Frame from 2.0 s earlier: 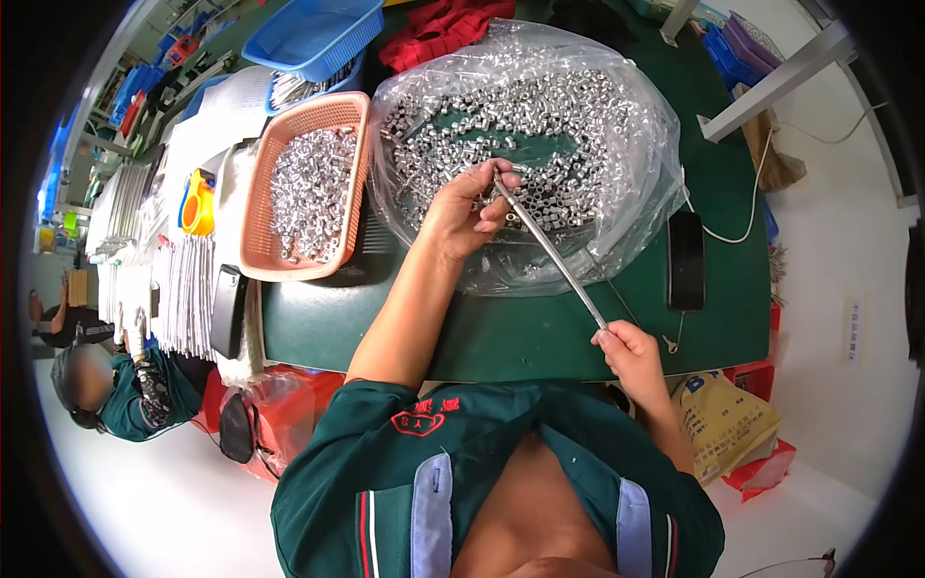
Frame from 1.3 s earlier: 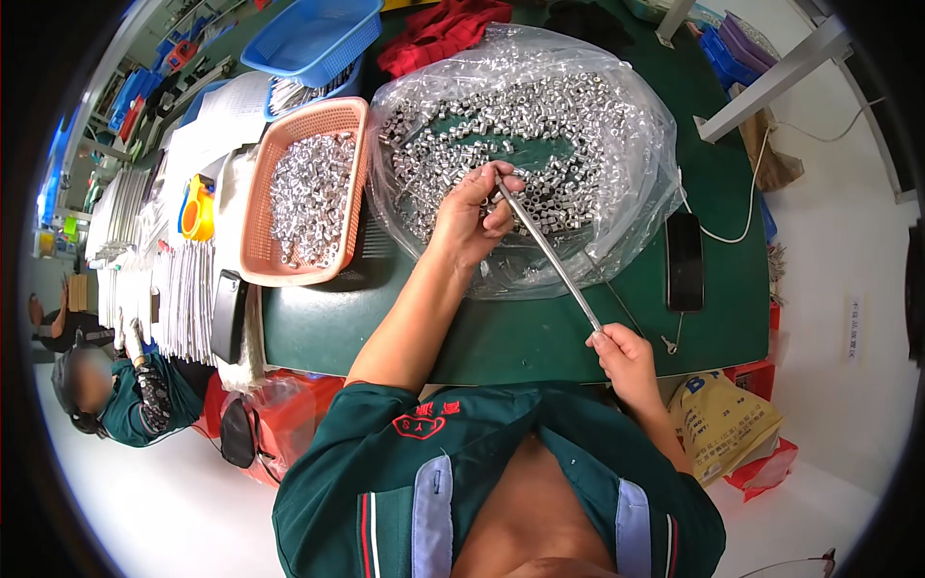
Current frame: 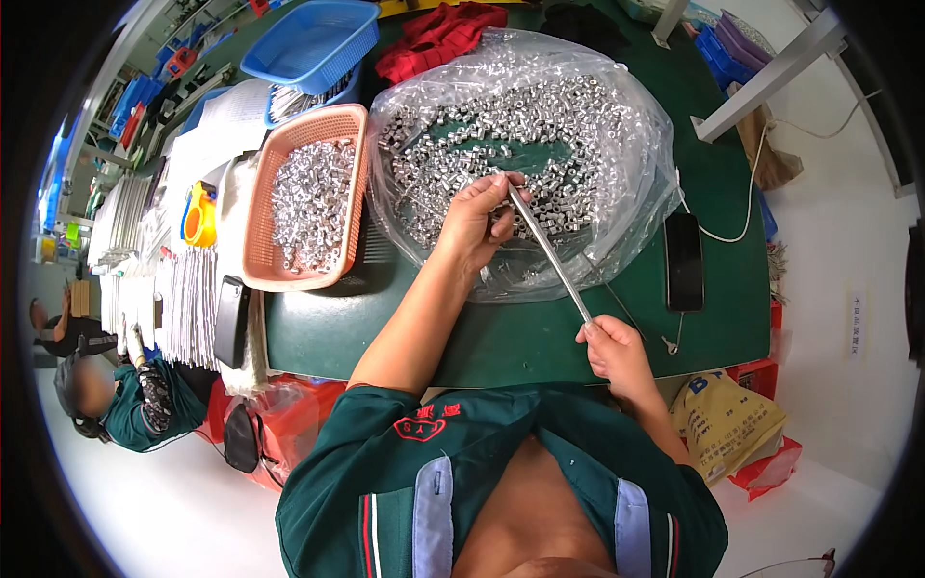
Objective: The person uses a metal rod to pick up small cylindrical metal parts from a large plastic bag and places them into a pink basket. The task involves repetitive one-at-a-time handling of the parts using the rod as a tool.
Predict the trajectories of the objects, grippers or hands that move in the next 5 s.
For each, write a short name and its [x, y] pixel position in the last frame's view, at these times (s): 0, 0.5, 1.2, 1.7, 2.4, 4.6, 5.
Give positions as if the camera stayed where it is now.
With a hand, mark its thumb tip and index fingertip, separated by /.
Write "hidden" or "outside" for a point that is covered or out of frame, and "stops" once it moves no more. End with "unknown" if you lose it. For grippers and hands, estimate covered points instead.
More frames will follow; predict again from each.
thin metal rod: [552, 256] [493, 185] [400, 218] [599, 236] [553, 252] [534, 267] [530, 270]
stack of small metal cylinders: [548, 249] [487, 179] [383, 209] hidden hidden hidden hidden
handful of small metal cylinders: [496, 215] hidden hidden [431, 161] [471, 188] [476, 202] [479, 201]
left hand: [498, 175]/[518, 183] [500, 211]/[513, 231] [342, 175]/[363, 177] [403, 144]/[433, 132] [466, 174]/[477, 156] [470, 180]/[484, 170] [465, 173]/[484, 176]
right hand: [589, 328]/[583, 341] [549, 267]/[546, 281] [491, 288]/[501, 279] [619, 327]/[608, 332] [614, 321]/[613, 323] [602, 333]/[605, 331] [590, 341]/[582, 353]

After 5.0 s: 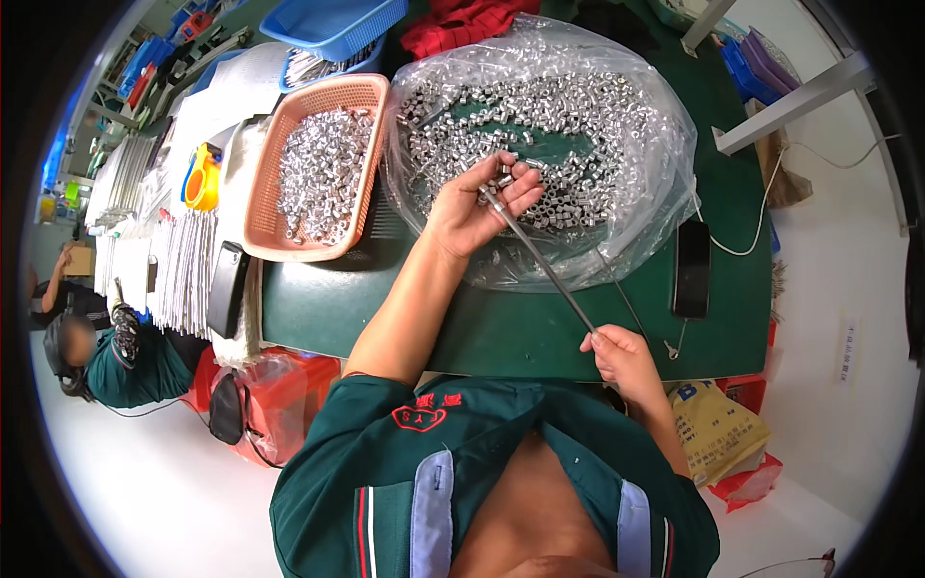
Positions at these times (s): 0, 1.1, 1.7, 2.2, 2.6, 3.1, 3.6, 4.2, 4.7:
thin metal rod: [541, 262] [539, 240] [547, 226] [572, 236] [566, 249] [575, 251] [576, 256] [581, 259] [581, 264]
handful of small metal cylinders: [497, 186] [496, 184] [516, 194] [491, 185] [489, 186] [490, 193] [493, 198] [497, 208] [496, 220]
left hand: [485, 156]/[505, 161] [481, 155]/[500, 159] [512, 168]/[532, 173] [490, 159]/[511, 153] [493, 160]/[515, 159] [490, 163]/[510, 163] [501, 172]/[519, 182] [509, 178]/[526, 192] [518, 193]/[522, 208]
right hand: [595, 339]/[586, 350] [586, 321]/[577, 339] [587, 308]/[577, 325] [616, 320]/[607, 333] [620, 325]/[614, 331] [637, 323]/[639, 323] [644, 321]/[647, 316] [645, 321]/[651, 318] [652, 319]/[655, 318]

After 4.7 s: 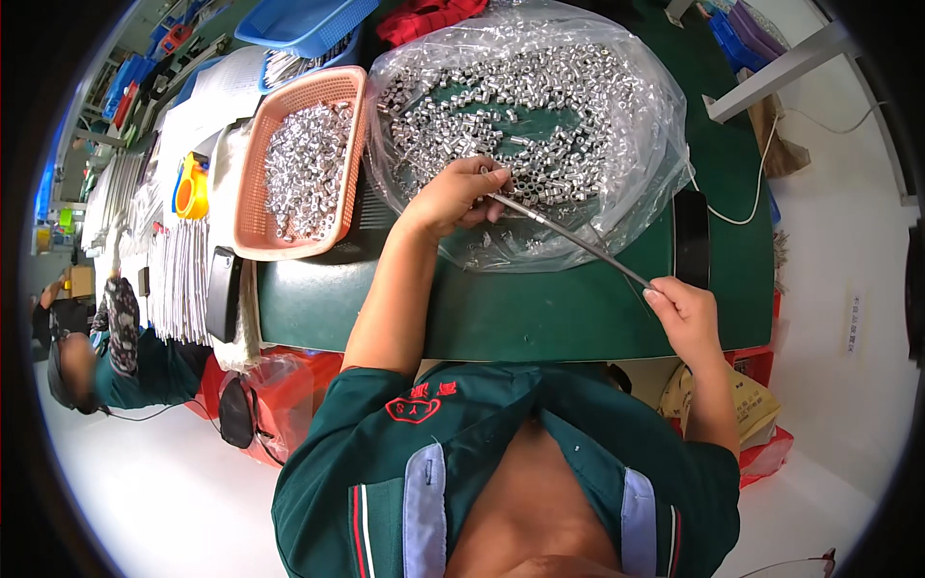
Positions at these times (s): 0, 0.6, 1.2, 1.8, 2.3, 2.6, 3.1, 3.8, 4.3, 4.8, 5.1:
thin metal rod: [575, 240] [574, 229] [562, 229] [562, 232] [572, 228] [572, 227] [564, 231] [569, 233] [570, 238] [559, 229] [563, 230]
handful of small metal cylinders: [484, 201] [477, 182] [484, 180] [493, 173] [485, 180] [478, 180] [481, 180] [485, 181] [485, 196] [484, 182] [508, 179]
left hand: [505, 172]/[510, 186] [485, 147]/[501, 164] [487, 146]/[506, 157] [500, 155]/[514, 163] [488, 153]/[520, 158] [482, 147]/[513, 157] [485, 160]/[512, 169] [484, 136]/[521, 172] [505, 161]/[514, 191] [485, 141]/[517, 163] [505, 149]/[530, 164]
right hand: [652, 293]/[656, 292] [638, 302]/[637, 303] [622, 303]/[625, 304] [616, 309]/[611, 319] [632, 305]/[629, 311] [635, 305]/[633, 310] [628, 305]/[626, 307] [632, 303]/[633, 308] [646, 298]/[649, 298] [616, 310]/[609, 322] [608, 299]/[602, 307]

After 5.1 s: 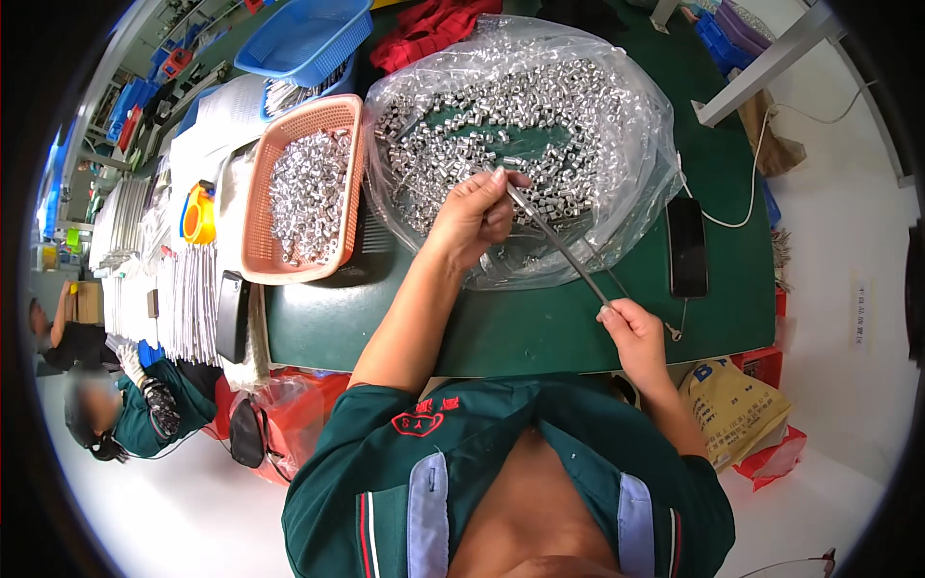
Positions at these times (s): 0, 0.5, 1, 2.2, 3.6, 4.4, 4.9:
handful of small metal cylinders: [503, 199] [476, 181] [480, 186] [499, 197] [520, 210] stops
left hand: [498, 170]/[523, 183] [441, 149]/[488, 154] [481, 178]/[490, 152] [472, 162]/[510, 168] [491, 171]/[526, 187] [465, 157]/[507, 151] [484, 168]/[508, 172]
right hand: [606, 311]/[601, 319] [617, 315]/[611, 323] [614, 322]/[612, 328] [602, 319]/[599, 329] [586, 318]/[584, 341] [608, 327]/[602, 342] [607, 327]/[601, 341]

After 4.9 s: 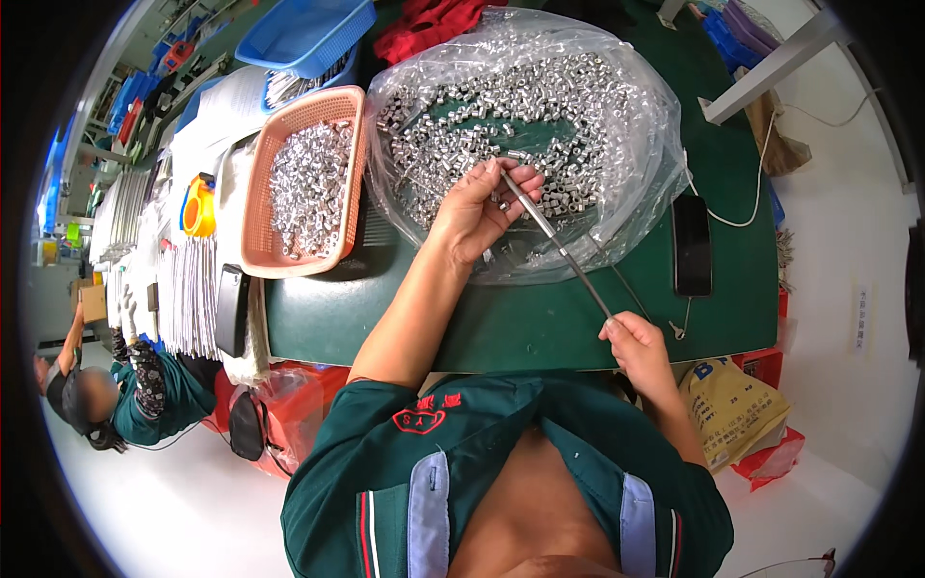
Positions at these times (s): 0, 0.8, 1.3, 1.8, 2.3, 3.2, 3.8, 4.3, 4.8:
thin metal rod: [559, 247] [567, 234] [557, 254] [556, 254] [550, 248] [532, 245] [472, 202] [386, 252] [530, 227]
handful of small metal cylinders: [522, 201] [538, 187] [518, 216] [518, 221] [517, 212] [506, 208] [432, 163] [315, 212] hidden
left hand: [489, 162]/[513, 166] [452, 146]/[505, 145] [479, 188]/[495, 135] [453, 146]/[502, 141] [437, 143]/[496, 132] [422, 147]/[470, 116] [483, 224]/[516, 218] [295, 185]/[321, 184] [438, 124]/[443, 131]
right hand: [610, 324]/[604, 339] [614, 315]/[607, 335] [621, 324]/[617, 337] [622, 321]/[622, 329] [609, 322]/[605, 334] [584, 320]/[577, 338] [545, 281]/[539, 299] [454, 319]/[460, 337] [572, 318]/[571, 329]

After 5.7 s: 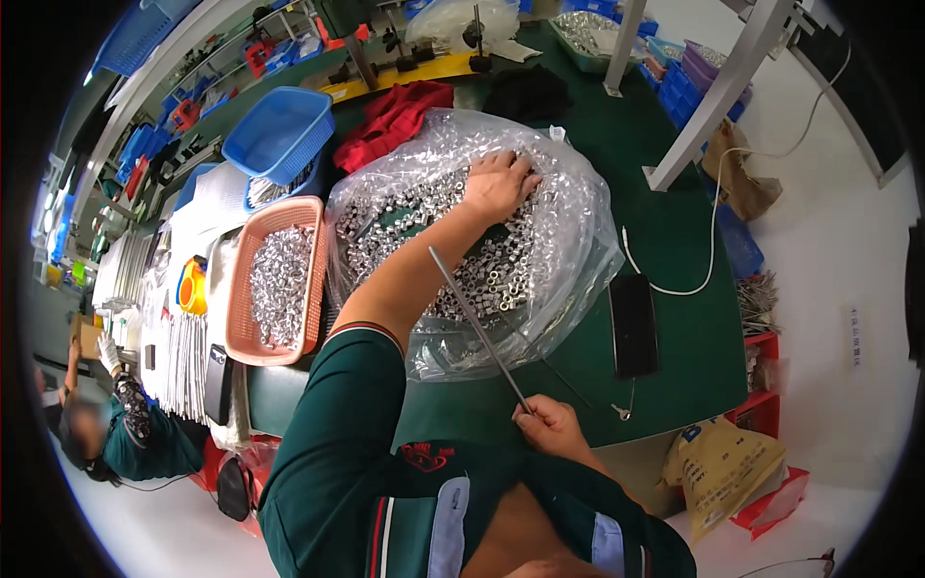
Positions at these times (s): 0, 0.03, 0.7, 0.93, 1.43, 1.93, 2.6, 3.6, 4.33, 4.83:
thin metal rod: [480, 329] [479, 329] [481, 316] [496, 314] [484, 331] [487, 329] [505, 327] [531, 320] stops
handful of small metal cylinders: hidden hidden [428, 233] [427, 255] [419, 262] [422, 280] [420, 288] [436, 300] stops
left hand: [535, 179]/[524, 166] [534, 181]/[523, 170] [418, 208]/[438, 209] [413, 232]/[429, 233] [405, 238]/[418, 237] [412, 247]/[433, 252] [420, 252]/[440, 266] [440, 260]/[460, 279] stops
right hand: [516, 419]/[517, 420] [516, 419]/[518, 420] [525, 400]/[522, 411] [536, 394]/[533, 408] [531, 406]/[526, 418] [543, 400]/[534, 416] [573, 394]/[567, 403] [612, 364]/[615, 363] [612, 364]/[616, 357] [601, 367]/[605, 363]

